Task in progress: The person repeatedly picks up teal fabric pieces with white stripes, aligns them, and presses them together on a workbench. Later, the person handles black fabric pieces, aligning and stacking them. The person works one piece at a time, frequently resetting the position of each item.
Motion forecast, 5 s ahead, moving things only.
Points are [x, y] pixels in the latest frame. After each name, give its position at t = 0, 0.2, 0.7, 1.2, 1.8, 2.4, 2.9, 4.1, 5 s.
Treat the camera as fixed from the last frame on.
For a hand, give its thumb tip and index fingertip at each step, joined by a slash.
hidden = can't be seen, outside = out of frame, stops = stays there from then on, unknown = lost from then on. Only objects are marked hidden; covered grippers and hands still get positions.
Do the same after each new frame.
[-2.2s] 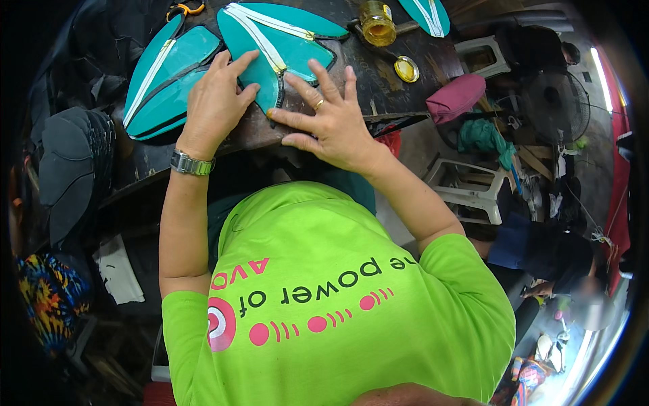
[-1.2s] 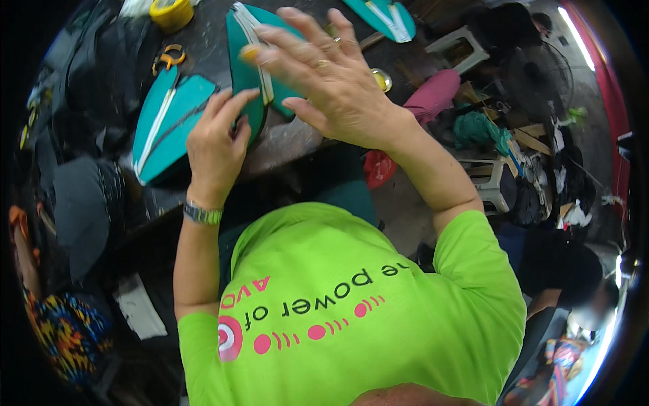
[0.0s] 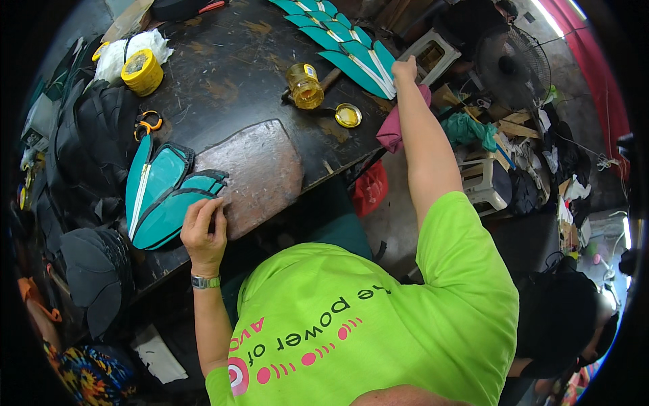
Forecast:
teal fabric piece with white stripes: [162, 191] [162, 191] [162, 191] [166, 186] [156, 190] [255, 197] stops
left hand: [216, 208]/[217, 199] [209, 207]/[205, 196] [214, 248]/[222, 226] [151, 192]/[128, 182] [128, 186]/[112, 182] [234, 193]/[227, 174] [235, 192]/[228, 173] [236, 191]/[229, 173] [228, 216]/[218, 183]
right hand: [397, 65]/[412, 55] [396, 62]/[414, 52] [357, 71]/[351, 58] [308, 125]/[313, 101] [328, 127]/[323, 108] [272, 154]/[263, 131] [271, 155]/[260, 140] [268, 193]/[259, 178] [271, 197]/[260, 173]

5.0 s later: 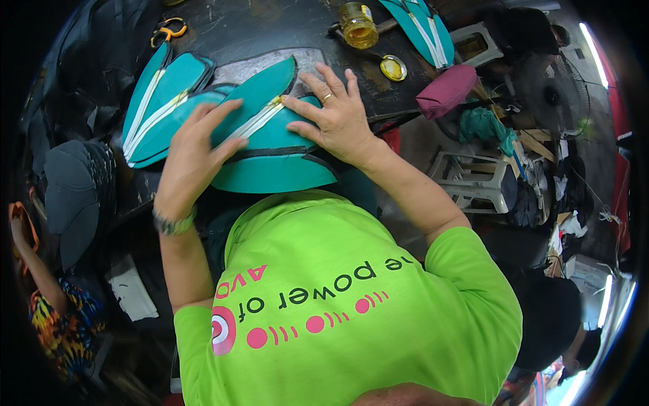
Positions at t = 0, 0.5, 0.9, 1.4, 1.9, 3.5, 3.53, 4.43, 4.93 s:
teal fabric piece with white stripes: [272, 132] [235, 99] [247, 96] [252, 100] [256, 89] [261, 92] [260, 90] [260, 89] [227, 62]
left hand: [240, 139]/[237, 100] [198, 112]/[184, 86] [224, 109]/[212, 76] [229, 112]/[218, 79] [215, 76]/[233, 53] [220, 77]/[234, 55] [220, 78]/[234, 56] [219, 77]/[233, 56] [212, 74]/[207, 45]
right hand: [291, 129]/[286, 100] [343, 62]/[357, 39] [348, 62]/[357, 52] [281, 99]/[274, 76] [289, 96]/[281, 82] [305, 139]/[315, 114] [314, 127]/[321, 105] [314, 108]/[303, 92] [356, 79]/[358, 63]

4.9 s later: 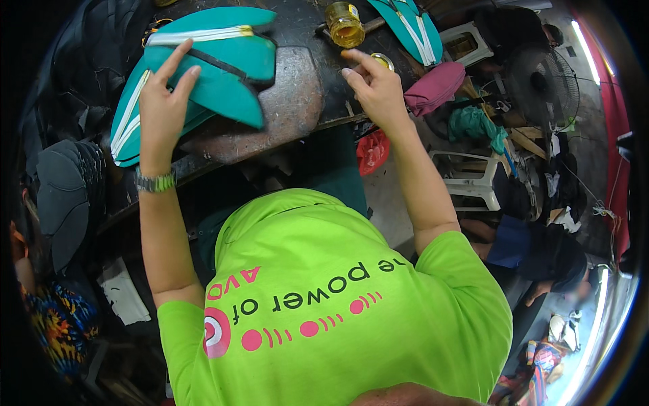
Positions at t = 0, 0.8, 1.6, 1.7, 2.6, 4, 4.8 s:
teal fabric piece with white stripes: [215, 61] [237, 82] [237, 83] [236, 83] [236, 51] [245, 53] outside
left hand: [200, 74]/[196, 45] [247, 130]/[229, 99] [251, 129]/[233, 103] [252, 126]/[237, 104] [221, 82]/[219, 44] [222, 76]/[227, 44] [209, 119]/[211, 105]
right hand: [343, 76]/[345, 61] [335, 71]/[334, 52] [277, 102]/[273, 80] [277, 102]/[271, 81] [331, 67]/[345, 50] [274, 151]/[263, 120] outside

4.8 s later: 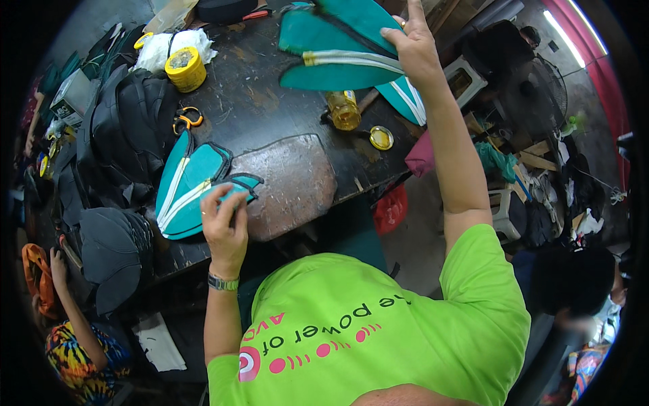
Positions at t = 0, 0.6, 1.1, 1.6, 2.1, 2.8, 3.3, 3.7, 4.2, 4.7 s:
teal fabric piece with white stripes: [340, 46] [298, 15] [294, 30] hidden hidden hidden hidden hidden hidden hidden
teal fabric piece with white stripes: [195, 187] [195, 187] [195, 187] [203, 181] [192, 175] [281, 203] [281, 205] [281, 206] [274, 205] [262, 184]
left hand: [243, 204]/[244, 193] [247, 228]/[251, 217] [249, 226]/[252, 213] [188, 187]/[159, 170] [174, 175]/[145, 156] [263, 191]/[258, 171] [264, 191]/[258, 171] [250, 204]/[242, 186] [267, 251]/[270, 251] [250, 215]/[243, 198]
right hand: [381, 38]/outside [317, 17]/[347, 7] [296, 30]/[292, 11] [351, 163]/[352, 132] [345, 153]/[351, 127] [300, 165]/[297, 140] [298, 184]/[294, 160] [293, 200]/[287, 177] [292, 198]/[291, 179] [298, 185]/[301, 171]

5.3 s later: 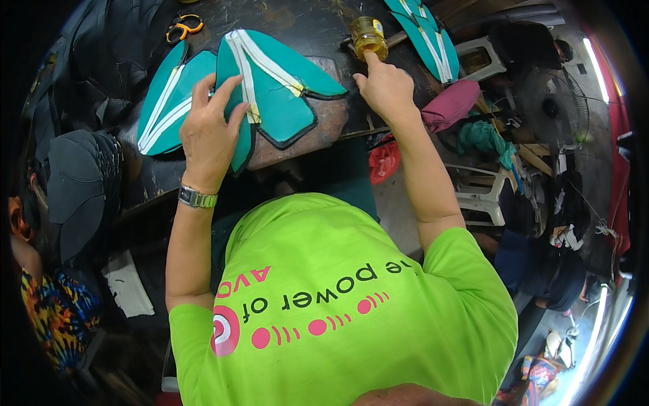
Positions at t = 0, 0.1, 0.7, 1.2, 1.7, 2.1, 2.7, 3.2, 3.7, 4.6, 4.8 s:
teal fabric piece with white stripes: [272, 91] [272, 88] [270, 83] [271, 82] [272, 82] [271, 82] [258, 73] [277, 83] [279, 71] [281, 78] [280, 77]
left hand: [242, 105]/[236, 78] [240, 99]/[238, 73] [239, 88]/[242, 65] [239, 88]/[241, 66] [238, 88]/[240, 66] [240, 88]/[240, 66] [237, 90]/[233, 65] [257, 121]/[243, 84] [247, 114]/[248, 88] [293, 140]/[287, 111] [291, 139]/[287, 111]
right hand: [355, 77]/[369, 60] [354, 77]/[367, 64] [305, 119]/[295, 96] [312, 139]/[305, 117] [307, 146]/[309, 117] [300, 157]/[312, 120] [343, 98]/[352, 80] [363, 78]/[369, 64] [327, 111]/[327, 83] [312, 135]/[322, 103] [299, 131]/[305, 102]

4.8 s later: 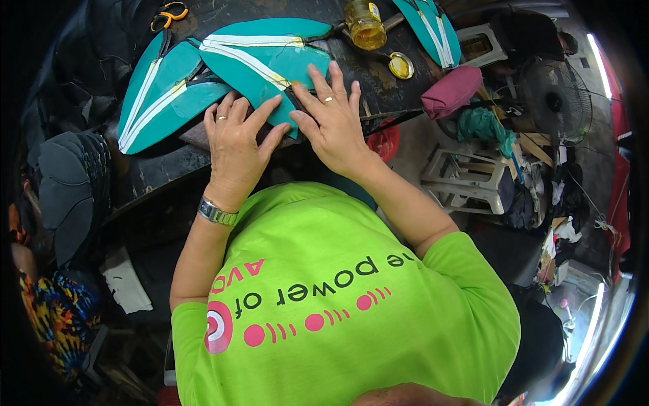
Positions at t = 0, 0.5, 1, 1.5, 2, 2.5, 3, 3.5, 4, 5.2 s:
teal fabric piece with white stripes: [270, 62] [270, 62] [270, 61] [270, 60] [264, 58] [265, 55] [265, 54] [268, 53] [266, 54] [277, 22]
left hand: [283, 127]/[277, 98] [283, 127]/[276, 99] [281, 129]/[276, 99] [278, 128]/[275, 99] [265, 114]/[259, 91] [258, 107]/[248, 68] [257, 103]/[250, 67] [255, 102]/[251, 69] [253, 101]/[250, 69] [253, 113]/[267, 91]
right hand: [291, 119]/[297, 88] [306, 113]/[317, 85] [284, 125]/[300, 86] [276, 128]/[291, 83] [349, 67]/[353, 51] [353, 65]/[365, 48] [271, 110]/[270, 72] [283, 116]/[269, 90] [290, 163]/[277, 132] [276, 99]/[209, 94]

